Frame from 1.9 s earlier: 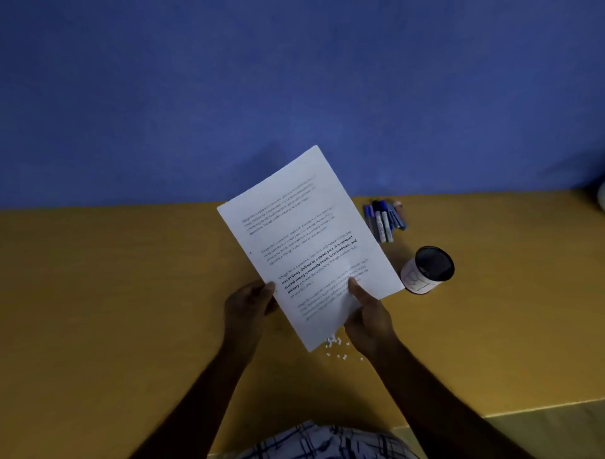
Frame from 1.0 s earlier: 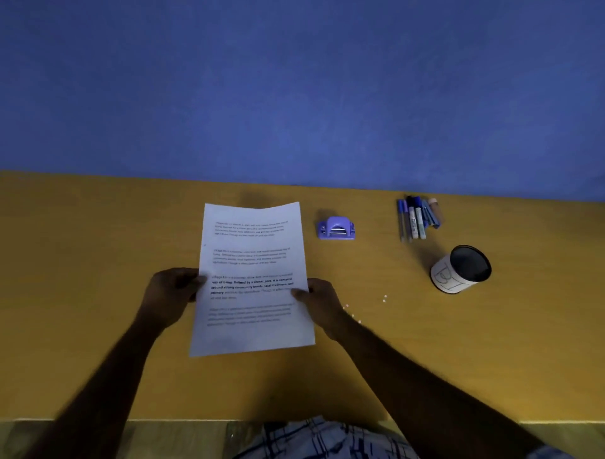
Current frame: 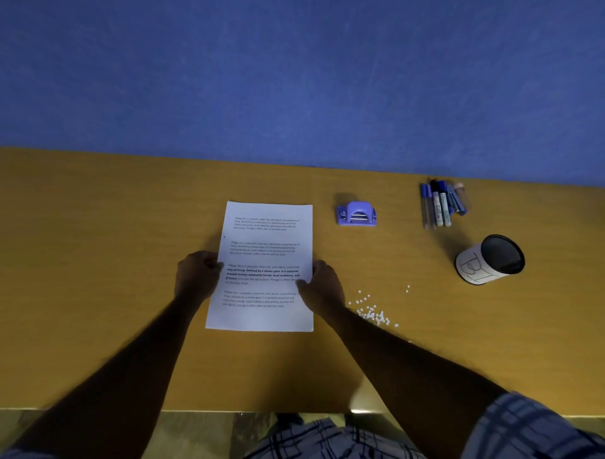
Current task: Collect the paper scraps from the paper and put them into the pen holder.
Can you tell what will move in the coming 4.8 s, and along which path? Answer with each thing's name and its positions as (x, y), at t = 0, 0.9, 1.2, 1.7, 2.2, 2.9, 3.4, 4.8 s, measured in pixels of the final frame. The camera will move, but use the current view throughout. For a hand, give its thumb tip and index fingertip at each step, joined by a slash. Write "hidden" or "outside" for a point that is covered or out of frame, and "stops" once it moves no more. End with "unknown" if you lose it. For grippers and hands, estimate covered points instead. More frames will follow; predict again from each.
left hand: (220, 263)/(220, 258) (277, 292)/(257, 266) (316, 326)/(304, 288) (358, 337)/(351, 294) (374, 346)/(355, 295) (380, 356)/(347, 297) (382, 356)/(372, 299) (375, 362)/(355, 301)
right hand: (297, 282)/(309, 268) (334, 292)/(346, 266) (401, 328)/(407, 306) (377, 348)/(390, 316) (414, 307)/(425, 284) (380, 337)/(377, 302) (391, 350)/(398, 319) (402, 333)/(399, 310)

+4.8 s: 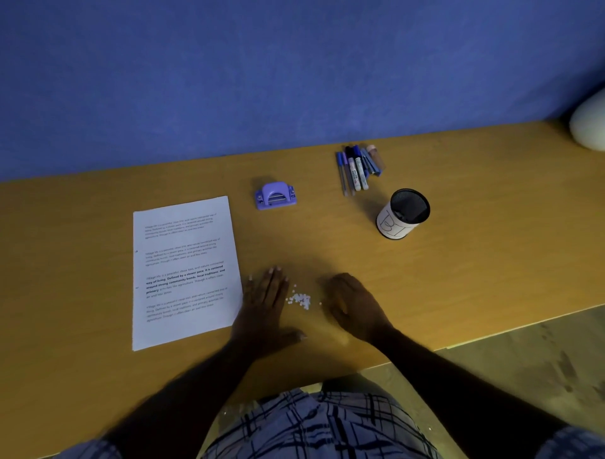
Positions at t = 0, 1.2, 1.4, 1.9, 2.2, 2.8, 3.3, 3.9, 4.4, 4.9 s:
small white paper scraps: (301, 300) hidden hidden (301, 303) (316, 283) (399, 214) (413, 200) (305, 298) stops
left hand: (308, 336)/(285, 281) (296, 331)/(282, 289) (293, 328)/(280, 287) (290, 321)/(278, 288) (296, 319)/(283, 287) (324, 302)/(312, 272) (322, 302)/(310, 272) (305, 310)/(292, 280) (291, 322)/(282, 287) (295, 334)/(287, 292)
right hand: (329, 302)/(325, 280) (310, 328)/(294, 311) (304, 316)/(297, 311) (308, 296)/(299, 292) (320, 283)/(317, 276) (403, 219)/(405, 208) (425, 196)/(419, 192) (428, 194)/(419, 191) (422, 207)/(423, 192) (324, 324)/(327, 297)

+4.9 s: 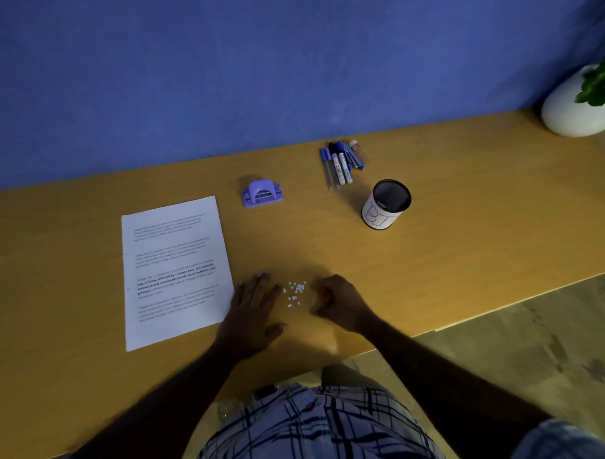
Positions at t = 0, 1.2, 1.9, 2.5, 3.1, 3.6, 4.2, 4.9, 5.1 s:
small white paper scraps: (295, 292) (284, 288) (295, 280) (296, 281) (294, 281) (295, 281) (318, 248) (393, 186) (392, 193)
left hand: (287, 325)/(278, 286) (281, 328)/(269, 291) (306, 320)/(285, 278) (290, 297)/(287, 274) (289, 286)/(289, 280) (289, 280)/(288, 281) (315, 242)/(317, 245) (392, 184)/(386, 187) (386, 192)/(384, 190)
right hand: (315, 314)/(317, 289) (297, 297)/(292, 293) (301, 306)/(315, 267) (298, 290)/(298, 272) (295, 281)/(294, 279) (298, 278)/(297, 275) (321, 248)/(314, 254) (400, 192)/(396, 193) (401, 191)/(398, 197)

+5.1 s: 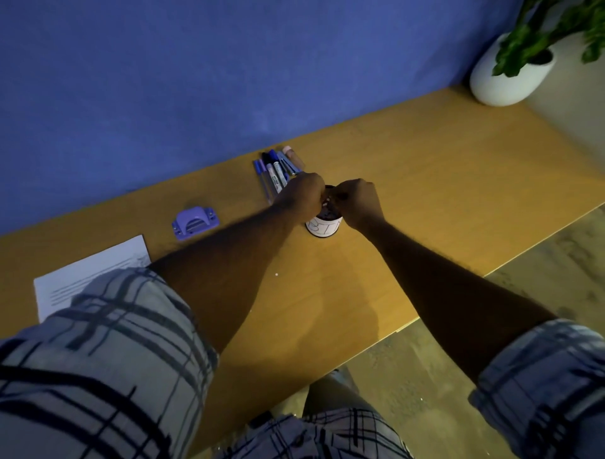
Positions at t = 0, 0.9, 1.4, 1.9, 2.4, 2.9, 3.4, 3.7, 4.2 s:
small white paper scraps: (327, 200) (243, 312) stops
left hand: (319, 201)/(318, 199) (235, 270)/(238, 266) (238, 338)/(224, 304) (242, 341)/(234, 305) (241, 342)/(230, 305) (236, 326)/(234, 306) (237, 314)/(238, 307) (237, 311)/(237, 309) (236, 309)/(236, 308)
right hand: (335, 197)/(335, 203) (303, 257)/(297, 252) (264, 321)/(274, 278) (254, 329)/(258, 286) (257, 329)/(264, 285) (252, 325)/(249, 300) (245, 317)/(244, 307) (245, 313)/(244, 307) (253, 310)/(251, 306)

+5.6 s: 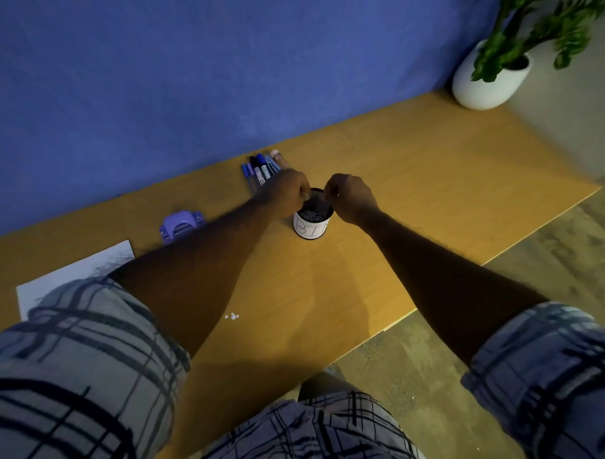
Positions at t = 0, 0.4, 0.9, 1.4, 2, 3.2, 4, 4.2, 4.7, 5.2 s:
left hand: (304, 196)/(307, 193) (296, 202)/(303, 197) (243, 269)/(237, 270) (221, 323)/(217, 317) (224, 313)/(224, 312) (241, 270)/(241, 270) (230, 281)/(231, 281) (224, 303)/(220, 303) (223, 316)/(222, 313) (223, 313)/(221, 314)
right hand: (328, 194)/(327, 195) (332, 201)/(324, 198) (288, 258)/(283, 254) (245, 322)/(243, 315) (232, 313)/(229, 314) (316, 195)/(315, 200) (312, 210)/(306, 208) (280, 255)/(277, 251) (237, 318)/(239, 312) (235, 311)/(232, 308)

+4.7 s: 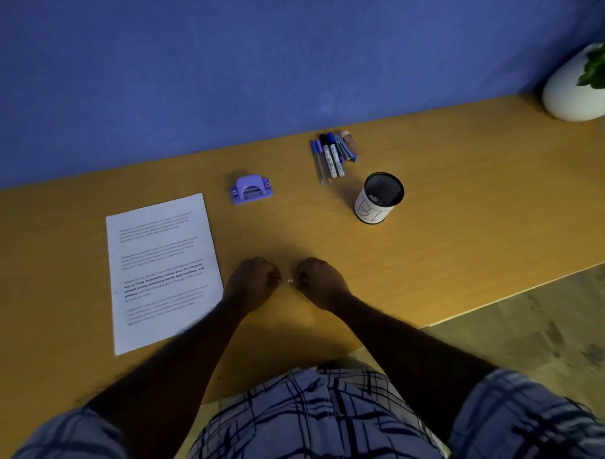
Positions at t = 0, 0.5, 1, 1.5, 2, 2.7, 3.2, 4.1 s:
small white paper scraps: (290, 281) (290, 281) (289, 280) (289, 280) (288, 280) (296, 270) (301, 263) (389, 187)
left hand: (280, 278)/(278, 275) (280, 275)/(277, 276) (266, 277)/(262, 276) (266, 276)/(263, 271) (267, 274)/(266, 267) (265, 277)/(265, 269) (262, 272)/(265, 268) (350, 188)/(350, 183)
right hand: (293, 282)/(295, 278) (291, 276)/(288, 273) (297, 280)/(298, 276) (289, 282)/(288, 279) (297, 272)/(302, 275) (294, 298)/(291, 277) (311, 279)/(303, 268) (395, 191)/(388, 191)

